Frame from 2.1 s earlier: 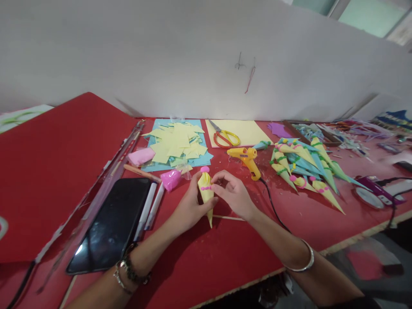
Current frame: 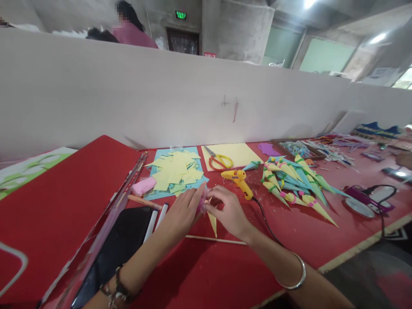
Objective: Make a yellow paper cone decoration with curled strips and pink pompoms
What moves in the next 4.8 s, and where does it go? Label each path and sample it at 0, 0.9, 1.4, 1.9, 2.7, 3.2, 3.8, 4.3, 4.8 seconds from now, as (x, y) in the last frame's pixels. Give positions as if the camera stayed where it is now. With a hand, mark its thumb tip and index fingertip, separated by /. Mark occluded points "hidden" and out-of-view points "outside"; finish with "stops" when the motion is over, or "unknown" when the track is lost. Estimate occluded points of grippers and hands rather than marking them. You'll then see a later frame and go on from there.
yellow paper cone with pink pompom: (212, 218) (212, 218) (212, 218) (213, 211) (210, 202) (209, 203) (213, 199) (216, 196) (217, 197)
plastic bag of bright pink clay: (202, 202) (195, 202) (186, 199) (178, 208) stops
left hand: (205, 207)/(208, 184) (197, 205)/(199, 184) (184, 207)/(192, 190) (218, 205)/(206, 188) (216, 203)/(216, 194) (220, 208)/(215, 195) (222, 207)/(218, 198) stops
right hand: (205, 203)/(202, 202) (219, 186)/(215, 187) (220, 187)/(220, 193) (223, 190)/(220, 193) (225, 191)/(220, 188) (221, 198)/(217, 193) (222, 198)/(217, 196) stops

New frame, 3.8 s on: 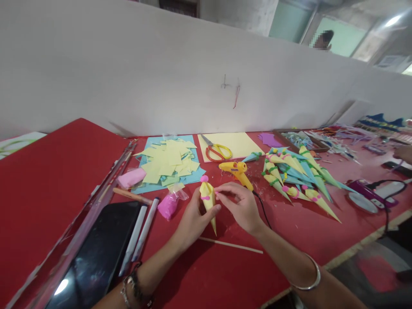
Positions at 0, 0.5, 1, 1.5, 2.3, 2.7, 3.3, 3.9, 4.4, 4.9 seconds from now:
yellow paper cone with pink pompom: (208, 200) (212, 197) (213, 198) (214, 199) (213, 199) (213, 200) (214, 204) (213, 224) stops
plastic bag of bright pink clay: (169, 204) (169, 204) (169, 204) (169, 204) (169, 204) (169, 204) (177, 201) (188, 203) (205, 208) (208, 211)
left hand: (219, 204)/(214, 193) (222, 204)/(216, 191) (222, 205)/(216, 191) (221, 206)/(215, 192) (219, 206)/(214, 188) (218, 207)/(213, 184) (193, 201)/(188, 187) (192, 204)/(195, 188) (207, 210)/(212, 191) (210, 210)/(216, 197)
right hand: (219, 195)/(213, 193) (218, 194)/(213, 193) (217, 195)/(211, 195) (219, 194)/(213, 193) (216, 196)/(214, 188) (215, 196)/(212, 186) (212, 199)/(216, 184) (212, 203)/(206, 197) (209, 208)/(204, 208) (212, 206)/(211, 211)

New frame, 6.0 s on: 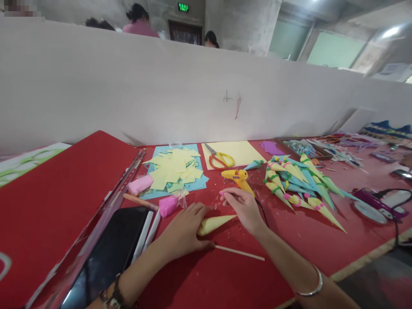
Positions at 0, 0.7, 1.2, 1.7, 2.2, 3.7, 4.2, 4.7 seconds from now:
yellow paper cone with pink pompom: (211, 225) (207, 209) (208, 207) (206, 207) (207, 203) (213, 213) stops
left hand: (211, 245)/(214, 214) (206, 209)/(207, 196) (203, 209)/(204, 201) (203, 202)/(201, 201) (205, 194)/(206, 200) (208, 199)/(211, 192) (207, 202)/(207, 194) (207, 203)/(207, 194)
right hand: (225, 194)/(220, 194) (220, 198)/(220, 201) (222, 196)/(222, 200) (223, 196)/(219, 198) (220, 200)/(222, 201) (215, 207)/(212, 206) (214, 209)/(214, 208) (214, 211)/(212, 208)

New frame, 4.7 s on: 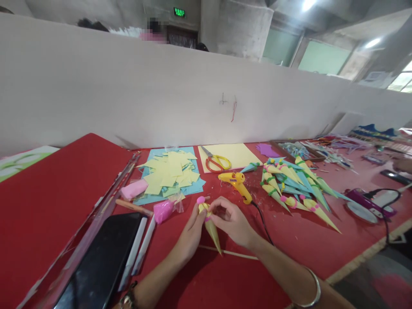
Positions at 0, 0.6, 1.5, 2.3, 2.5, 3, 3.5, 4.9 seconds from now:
yellow paper cone with pink pompom: (210, 221) (208, 224) (205, 220) (216, 213) (213, 217) (212, 231) (212, 231) (209, 219)
plastic bag of bright pink clay: (164, 210) (164, 210) (164, 210) (164, 210) (173, 206) (198, 219) (210, 219) (159, 203)
left hand: (204, 208)/(204, 199) (203, 208)/(204, 199) (198, 209)/(198, 198) (183, 217)/(182, 195) (181, 215)/(181, 200) (208, 220)/(204, 213) (207, 224)/(212, 214) (214, 218)/(206, 195)
right hand: (211, 217)/(209, 213) (209, 217)/(208, 215) (203, 236)/(206, 200) (213, 215)/(211, 205) (211, 218)/(210, 208) (207, 220)/(199, 216) (212, 218)/(210, 223) (220, 199)/(216, 202)

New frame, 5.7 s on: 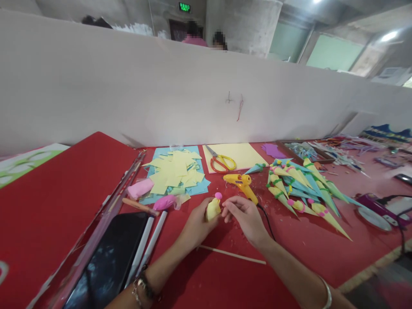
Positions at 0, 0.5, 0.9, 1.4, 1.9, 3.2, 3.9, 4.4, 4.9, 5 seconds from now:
yellow paper cone with pink pompom: (212, 211) (211, 208) (214, 206) (204, 206) (204, 214) (209, 219) (209, 217) (211, 217) (215, 217) (215, 217)
left hand: (220, 215)/(220, 204) (215, 210)/(211, 192) (218, 210)/(211, 188) (213, 210)/(208, 192) (215, 211)/(213, 196) (222, 219)/(218, 203) (222, 222)/(219, 204) (224, 221)/(220, 204) (220, 221)/(216, 197) (218, 220)/(213, 196)
right hand: (225, 202)/(223, 207) (294, 179)/(283, 206) (243, 189)/(234, 205) (218, 207)/(214, 208) (221, 205)/(220, 203) (216, 212)/(212, 211) (218, 212)/(216, 211) (220, 210)/(218, 210) (218, 214)/(217, 199) (218, 213)/(218, 199)

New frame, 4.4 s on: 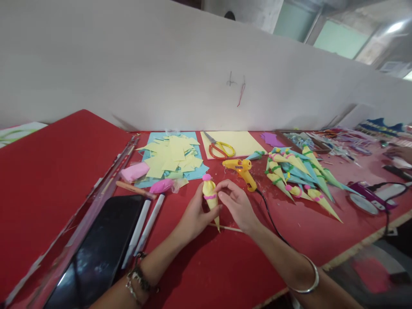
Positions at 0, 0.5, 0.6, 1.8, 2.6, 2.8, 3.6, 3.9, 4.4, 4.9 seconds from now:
yellow paper cone with pink pompom: (210, 197) (215, 199) (214, 199) (197, 208) stops
plastic bag of bright pink clay: (162, 186) (162, 186) (162, 186) (194, 194) (173, 189) (165, 189) (176, 177) (183, 179) (176, 176) (162, 185)
left hand: (222, 204)/(218, 188) (218, 205)/(214, 182) (215, 203)/(211, 181) (205, 206)/(205, 169) (189, 194)/(191, 163) (171, 163)/(183, 164) (185, 184)/(186, 160) (187, 183)/(193, 172) (180, 180)/(180, 167) (201, 197)/(199, 173)
right hand: (219, 194)/(217, 193) (215, 198)/(215, 184) (216, 197)/(216, 184) (211, 200)/(202, 192) (182, 187)/(172, 190) (176, 180)/(166, 184) (180, 176)/(175, 171) (187, 176)/(187, 180) (219, 155)/(215, 157) (217, 179)/(220, 180)

